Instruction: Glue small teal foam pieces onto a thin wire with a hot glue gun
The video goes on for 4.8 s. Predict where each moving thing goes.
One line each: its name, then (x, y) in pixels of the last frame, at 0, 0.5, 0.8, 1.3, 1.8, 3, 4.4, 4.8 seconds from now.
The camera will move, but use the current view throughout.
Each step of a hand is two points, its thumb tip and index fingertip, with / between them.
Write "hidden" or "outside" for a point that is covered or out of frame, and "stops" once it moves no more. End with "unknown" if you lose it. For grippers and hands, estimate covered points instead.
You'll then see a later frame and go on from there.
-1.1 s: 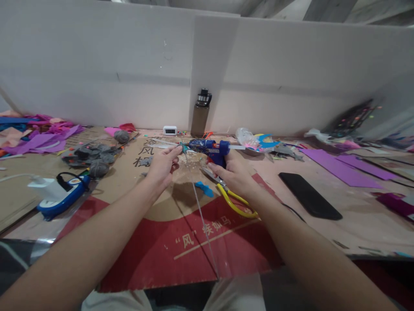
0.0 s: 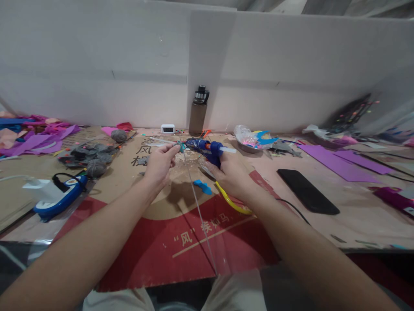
blue hot glue gun: (207, 149) (230, 146) (233, 160) (238, 164) stops
thin wire with teal foam bud: (182, 148) (182, 148) (186, 149) (188, 151) (191, 151) (197, 159) (194, 163) (194, 162)
left hand: (182, 146)/(179, 148) (184, 147)/(179, 149) (186, 149)/(184, 149) (187, 152)/(187, 151) (191, 151)/(191, 150) (199, 160)/(198, 159) (194, 164)/(192, 164) (198, 163)/(194, 162)
right hand: (206, 161)/(203, 150) (221, 155)/(226, 154) (234, 156)/(241, 156) (187, 160)/(195, 155) (196, 152)/(198, 157) (200, 155)/(201, 158) (196, 161)/(198, 165) (197, 160)/(199, 164)

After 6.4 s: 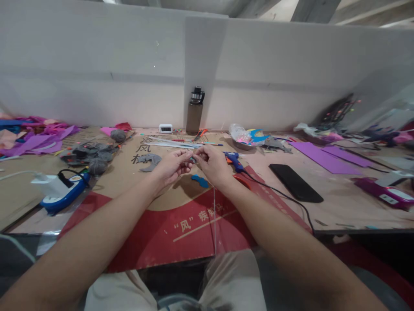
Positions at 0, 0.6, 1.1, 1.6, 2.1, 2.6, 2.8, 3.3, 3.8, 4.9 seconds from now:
blue hot glue gun: (233, 159) (233, 159) (233, 159) (233, 159) (228, 153) (223, 148) (220, 145) (212, 137) (208, 140) (206, 141)
thin wire with teal foam bud: (193, 159) (190, 158) (191, 158) (189, 150) (184, 146) (180, 145) (177, 146) stops
left hand: (195, 153)/(193, 157) (191, 152)/(191, 154) (192, 153)/(191, 154) (189, 152)/(186, 149) (187, 150)/(183, 148) (183, 148)/(178, 148) (182, 147)/(176, 148) stops
right hand: (195, 156)/(197, 159) (195, 156)/(191, 158) (195, 156)/(191, 156) (196, 156)/(196, 157) (215, 142)/(214, 148) unknown

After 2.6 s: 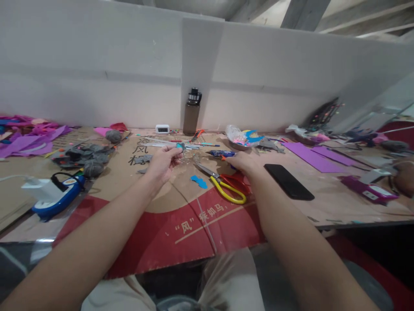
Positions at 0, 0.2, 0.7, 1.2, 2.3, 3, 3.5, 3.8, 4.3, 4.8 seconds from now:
blue hot glue gun: (221, 149) (218, 146) (211, 139) (207, 142) (206, 143) (215, 144) (231, 159) stops
thin wire with teal foam bud: (179, 147) (175, 147) (173, 147) (173, 147) (173, 146) (173, 147) (182, 149) (183, 151) (189, 151) (193, 154)
left hand: (182, 149)/(177, 150) (181, 149)/(175, 150) (176, 149)/(173, 149) (176, 148)/(173, 149) (179, 148)/(172, 150) (179, 148)/(172, 146) (185, 151)/(179, 150) (188, 153)/(181, 152) (194, 155)/(192, 150) (200, 159)/(200, 154)

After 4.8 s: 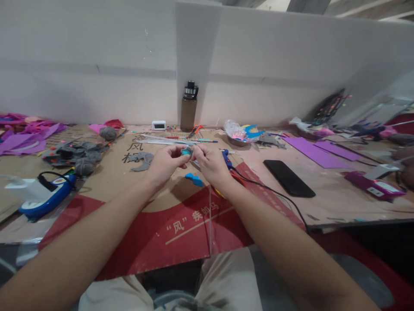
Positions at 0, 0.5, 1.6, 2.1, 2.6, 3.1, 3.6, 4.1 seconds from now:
left hand: (193, 156)/(194, 151) (192, 154)/(192, 154) (193, 154)/(191, 155) (188, 154)/(186, 156) (192, 155)/(190, 153) (185, 152)/(179, 152) (185, 150)/(181, 149) (185, 151)/(184, 149)
right hand: (195, 147)/(194, 160) (192, 147)/(194, 163) (192, 150)/(193, 150) (189, 153)/(189, 152) (191, 152)/(191, 149) (190, 153)/(190, 151) (191, 153)/(189, 155) (193, 155)/(188, 159)

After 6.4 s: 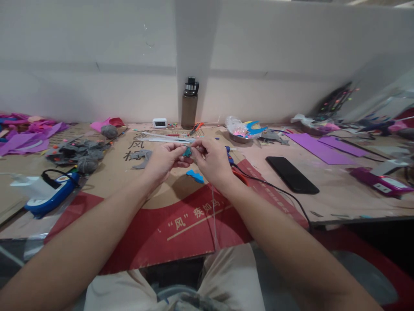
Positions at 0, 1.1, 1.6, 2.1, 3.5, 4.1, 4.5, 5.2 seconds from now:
blue hot glue gun: (230, 156) (221, 151) (219, 139) (206, 130) (197, 137) (195, 140) (216, 146) (224, 155)
thin wire with teal foam bud: (188, 152) (173, 143) (174, 143) (170, 141) (170, 140) (166, 138) (174, 140) (179, 144)
left hand: (190, 148)/(188, 150) (175, 138)/(172, 143) (175, 138)/(173, 141) (169, 139)/(167, 140) (170, 137)/(167, 139) (167, 136)/(164, 138) (172, 138)/(170, 139) (179, 142)/(177, 143)
right hand: (195, 148)/(192, 149) (221, 148)/(226, 152) (216, 149)/(215, 147) (202, 144)/(200, 135) (199, 150)/(195, 137) (199, 151)/(195, 142) (214, 153)/(218, 150) (183, 143)/(187, 146)

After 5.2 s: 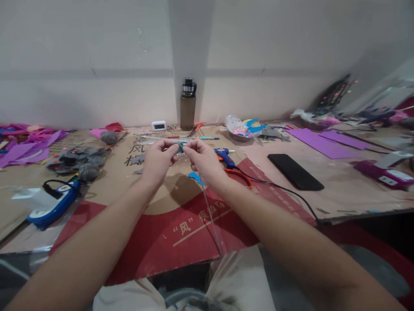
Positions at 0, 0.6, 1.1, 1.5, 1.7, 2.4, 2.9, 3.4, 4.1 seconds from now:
thin wire with teal foam bud: (180, 148) (183, 151) (186, 152) (187, 153) (187, 154) (190, 152) (189, 154) (188, 153) (191, 156)
left hand: (180, 145)/(178, 147) (184, 148)/(180, 152) (186, 149)/(185, 153) (188, 150)/(184, 154) (189, 151)/(184, 154) (192, 151)/(189, 154) (190, 153)/(186, 154) (188, 150)/(186, 152) (192, 156)/(193, 155)
right hand: (184, 147)/(188, 149) (186, 147)/(193, 153) (189, 151)/(195, 152) (190, 152)/(195, 153) (188, 151)/(194, 153) (192, 152)/(199, 154) (190, 152)/(195, 153) (195, 149)/(196, 150) (196, 146)/(197, 148)

